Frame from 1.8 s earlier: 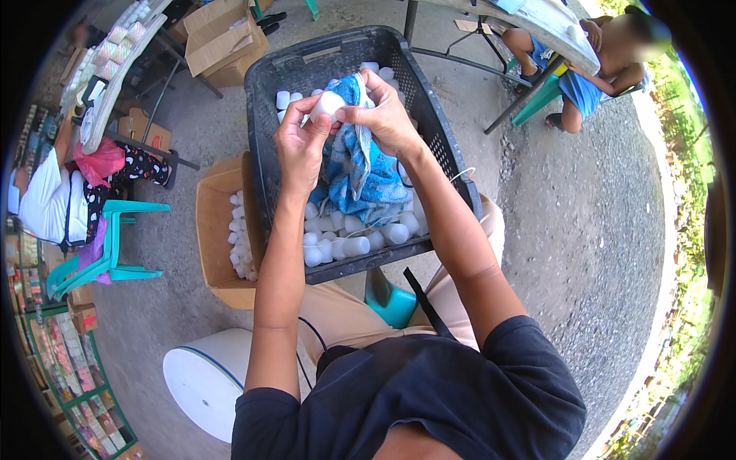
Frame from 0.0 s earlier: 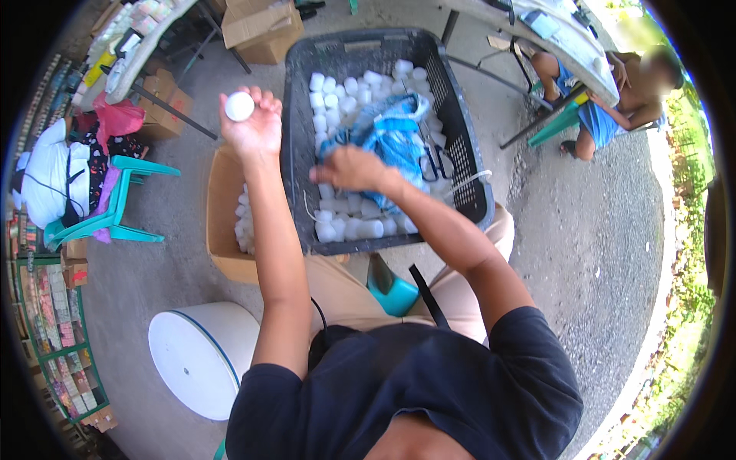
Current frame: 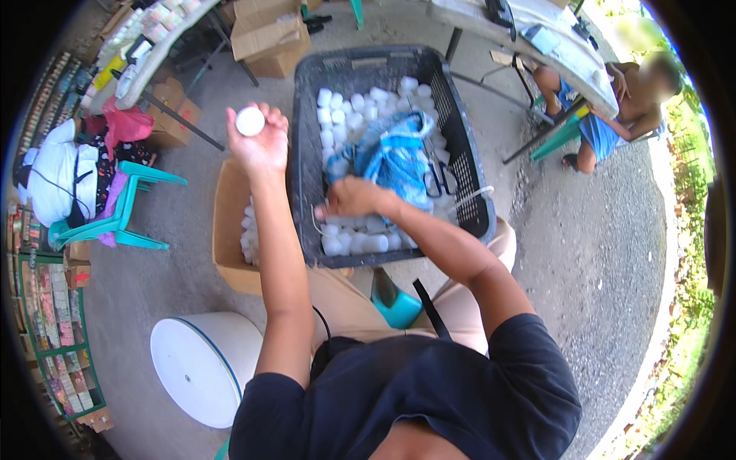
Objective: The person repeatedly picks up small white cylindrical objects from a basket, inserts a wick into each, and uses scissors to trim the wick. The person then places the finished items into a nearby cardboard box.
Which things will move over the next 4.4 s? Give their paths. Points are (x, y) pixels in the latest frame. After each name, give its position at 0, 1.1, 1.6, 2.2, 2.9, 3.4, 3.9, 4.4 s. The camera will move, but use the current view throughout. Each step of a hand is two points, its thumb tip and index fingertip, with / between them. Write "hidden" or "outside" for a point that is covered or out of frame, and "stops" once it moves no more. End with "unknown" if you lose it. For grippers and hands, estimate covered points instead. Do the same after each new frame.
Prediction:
small white cylindrical candle: (250, 121) (329, 200) (342, 217) (360, 233) (351, 213) (350, 215) (357, 222) (346, 216)
long white wick string: (374, 230) (398, 244) (414, 252) (468, 225) (466, 225) stops
left hand: (230, 112)/(250, 111) (332, 166)/(339, 155) (349, 187)/(345, 191) (366, 197)/(364, 201) (322, 171)/(339, 188) (316, 175)/(337, 193) (322, 181)/(342, 197) (309, 180)/(334, 194)
right hand: (320, 209)/(338, 203) (372, 203)/(361, 190) (379, 204)/(380, 202) (398, 207)/(401, 206) (400, 235)/(406, 234) (398, 243)/(402, 239) (389, 236)/(395, 228) (389, 238)/(396, 230)

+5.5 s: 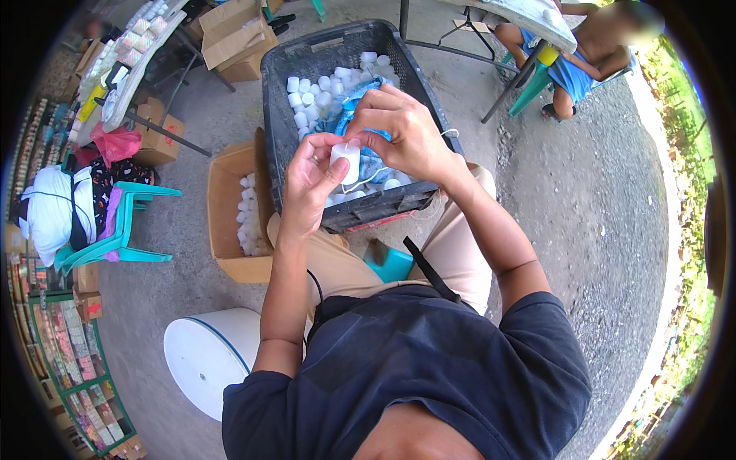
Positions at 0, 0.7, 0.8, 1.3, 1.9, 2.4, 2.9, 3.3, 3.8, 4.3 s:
small white cylindrical candle: (345, 162) (341, 182) (329, 172) (324, 169) (336, 170) (352, 182) (353, 185) (325, 154) (324, 154) (345, 153)
long white wick string: (373, 177) (372, 190) (371, 191) (366, 191) (371, 194) (374, 205) (373, 211) (407, 170) (388, 168) (387, 178)
blue-handled scissors: (409, 130) (409, 130) (409, 130) (409, 130) (409, 130) (409, 130) (409, 130) (409, 130) (401, 131) (419, 106)
left hand: (347, 161)/(342, 142) (350, 155)/(352, 161) (348, 156)/(348, 162) (347, 151)/(339, 153) (356, 155)/(348, 151) (344, 150)/(354, 148) (334, 155)/(342, 152) (308, 150)/(324, 133) (330, 161)/(329, 139) (350, 161)/(344, 139)
right hand: (366, 131)/(362, 124) (370, 159)/(365, 155) (364, 161)/(363, 156) (353, 159)/(353, 154) (364, 152)/(362, 155) (364, 160)/(368, 162) (361, 170)/(367, 168) (349, 166)/(352, 164) (401, 124)/(404, 108) (402, 128)/(421, 69)

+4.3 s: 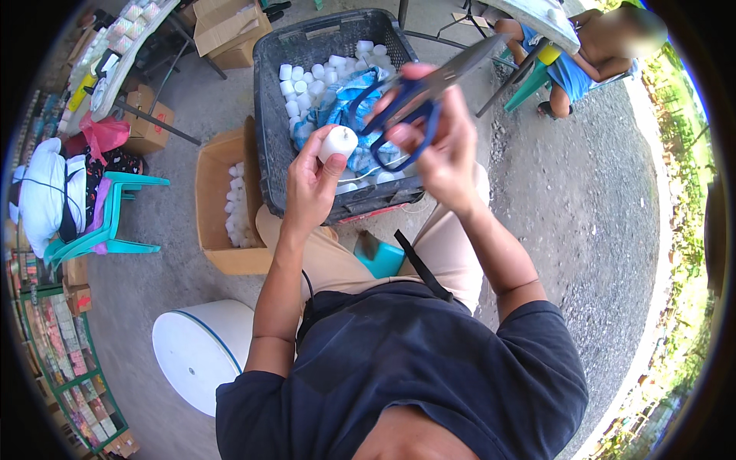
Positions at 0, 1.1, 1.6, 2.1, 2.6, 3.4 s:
small white cylindrical candle: (338, 144) (335, 150) (267, 133) (262, 140) (208, 215) hidden
long white wick string: (379, 169) (373, 167) (353, 167) (368, 134) (444, 120) (444, 120)
blue-handled scissors: (420, 98) (453, 107) (399, 128) (316, 189) (388, 123) (399, 131)
left hand: (344, 153)/(338, 129) (343, 166)/(336, 135) (263, 141)/(284, 115) (249, 154)/(257, 127) (211, 208)/(212, 211) (226, 151)/(220, 146)
right hand: (402, 120)/(424, 59) (392, 136)/(393, 83) (379, 159)/(371, 121) (317, 175)/(301, 191) (392, 137)/(390, 129) (371, 317)/(353, 300)

